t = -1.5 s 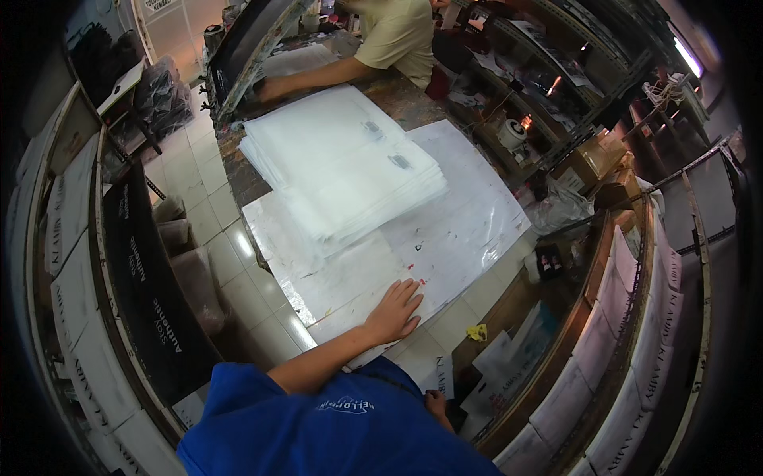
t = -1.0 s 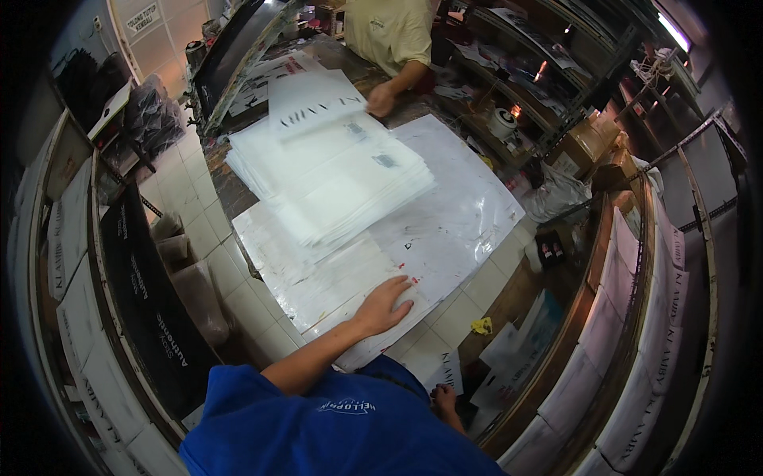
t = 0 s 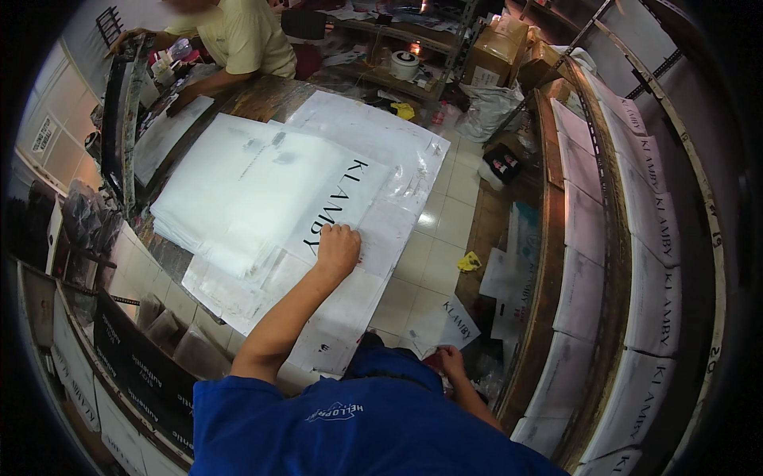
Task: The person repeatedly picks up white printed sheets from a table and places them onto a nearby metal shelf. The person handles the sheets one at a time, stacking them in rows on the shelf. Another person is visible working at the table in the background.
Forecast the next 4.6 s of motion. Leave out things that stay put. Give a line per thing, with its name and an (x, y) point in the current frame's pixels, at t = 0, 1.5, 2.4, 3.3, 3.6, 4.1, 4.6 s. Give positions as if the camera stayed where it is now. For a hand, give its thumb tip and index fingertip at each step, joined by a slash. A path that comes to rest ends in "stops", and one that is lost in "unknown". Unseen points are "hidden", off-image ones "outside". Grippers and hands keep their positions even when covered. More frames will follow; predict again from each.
white KLAMBY printed sheet: (320, 196) (489, 459) (520, 475) (528, 448) hidden hidden hidden
left hand: (350, 242)/(349, 242) (329, 333)/(324, 311) (341, 335)/(322, 307) (348, 344)/(345, 322) (311, 324)/(310, 307) (299, 309)/(300, 297) (292, 311)/(293, 301)
right hand: (441, 349)/(439, 348) outside (576, 472)/(578, 472) (456, 379)/(454, 375) (435, 355)/(434, 351) (411, 339)/(410, 336) (392, 329)/(392, 324)

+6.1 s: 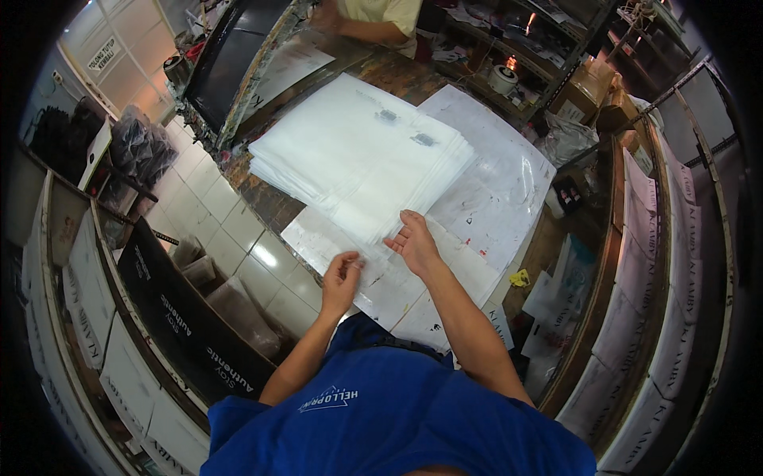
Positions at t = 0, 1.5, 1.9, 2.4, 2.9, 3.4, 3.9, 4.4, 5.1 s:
white KLAMBY printed sheet: (286, 69) (286, 69) (388, 154) (452, 193) (471, 197) (494, 236) (551, 398) hidden hidden
left hand: (356, 265)/(358, 257) (301, 208)/(319, 216) (288, 191)/(306, 197) (261, 188)/(267, 189) (342, 236)/(325, 212) (350, 247)/(341, 216) (445, 283)/(460, 267) (489, 383)/(505, 375) (450, 404)/(463, 406)
right hand: (404, 214)/(404, 210) (430, 227)/(433, 217) (445, 210)/(440, 196) (494, 265)/(497, 259) (512, 261)/(518, 259) (530, 300)/(530, 293) (555, 401)/(557, 392) unknown

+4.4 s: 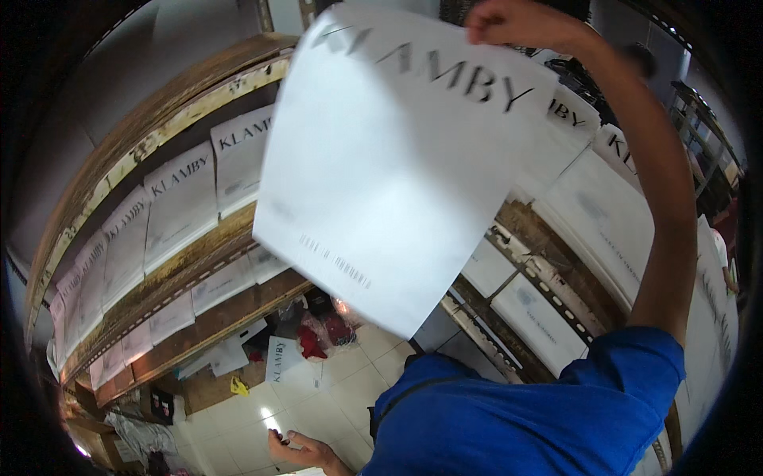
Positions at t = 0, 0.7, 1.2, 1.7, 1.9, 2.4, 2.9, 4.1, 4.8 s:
white KLAMBY printed sheet: (387, 167) (483, 117) (490, 103) hidden hidden hidden hidden (468, 101) (468, 101)
white KLAMBY printed sheet: hidden hidden hidden hidden hidden hidden outside outside (577, 243)
left hand: (287, 435)/(270, 432) (332, 416)/(320, 409) (341, 428)/(329, 422) (327, 475)/(314, 475) outside outside outside outside (416, 463)/(403, 454)
right hand: (480, 43)/(476, 42) (559, 80)/(561, 79) (560, 61)/(557, 58) (291, 106)/(286, 109) (201, 313)/(198, 315) (293, 441)/(288, 439) (339, 431)/(337, 428) (365, 455)/(353, 445) (654, 173)/(647, 169)

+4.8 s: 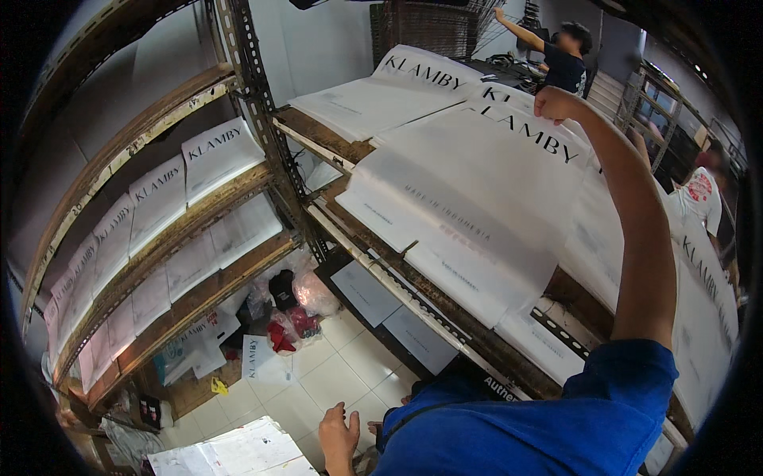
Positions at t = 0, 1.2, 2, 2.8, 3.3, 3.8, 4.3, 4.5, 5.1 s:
white KLAMBY printed sheet: (471, 190) hidden hidden hidden hidden hidden (493, 151) stops
white KLAMBY printed sheet: hidden hidden hidden hidden hidden outside (214, 475) (240, 454) (592, 300)
left hand: (353, 415)/(340, 406) (367, 432)/(355, 428) outside outside outside outside (258, 470)/(244, 461) (284, 456)/(270, 444) (347, 474)/(335, 464)
right hand: (544, 115)/(537, 114) (330, 89)/(318, 92) (332, 370)/(339, 370) (362, 390)/(361, 389) (393, 386)/(396, 383) (410, 389)/(413, 389) (248, 458)/(238, 444) (257, 441)/(265, 433) (676, 179)/(667, 169)

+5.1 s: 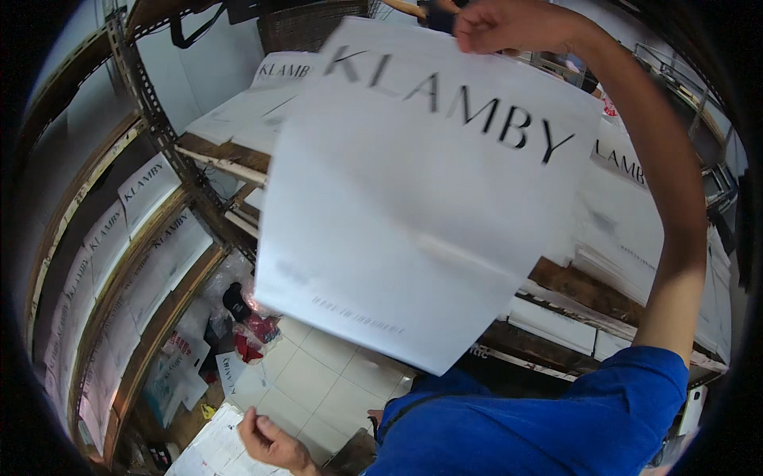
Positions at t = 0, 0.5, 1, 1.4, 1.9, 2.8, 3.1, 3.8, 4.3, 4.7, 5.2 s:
white KLAMBY printed sheet: (411, 196) (475, 168) (475, 164) (488, 152) stops
white KLAMBY printed sheet: hidden hidden hidden hidden hidden hidden hidden outside outside outside (212, 474)
left hand: (265, 416)/(255, 406) (367, 391)/(360, 385) (369, 399)/(360, 394) (371, 406)/(361, 401) (365, 426)/(355, 426) outside outside (222, 472)/outside (225, 461)/(227, 461) (225, 463)/(222, 466) (211, 449)/(207, 448)
right hand: (479, 54)/(475, 54) (526, 86)/(521, 87) (521, 81)/(520, 83) (468, 50)/(471, 51) (215, 331)/(203, 342) (392, 370)/(401, 369) (388, 369)/(391, 368) (399, 371)/(402, 370) (404, 374)/(404, 373) (354, 386)/(352, 384) (326, 394)/(324, 391)

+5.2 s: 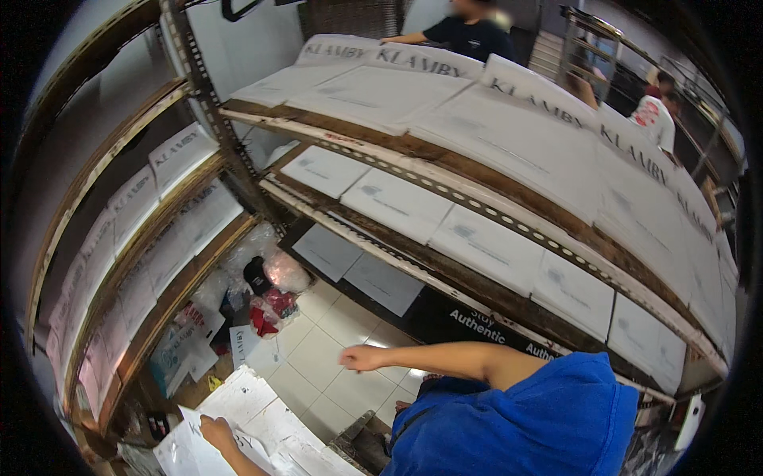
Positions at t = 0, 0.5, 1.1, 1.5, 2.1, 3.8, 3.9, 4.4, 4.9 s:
white KLAMBY printed sheet: (215, 450) (253, 381) (596, 245) (595, 233) (591, 205) hidden hidden hidden hidden
left hand: (216, 424)/(212, 423) (288, 371)/(278, 359) (495, 472)/(467, 451) (503, 428)/(486, 416) (486, 427)/(477, 418) outside outside outside outside
right hand: (342, 367)/(340, 365) (261, 358)/(276, 354) (654, 147)/(637, 142) (647, 158)/(640, 156) (637, 129)/(633, 128) unknown

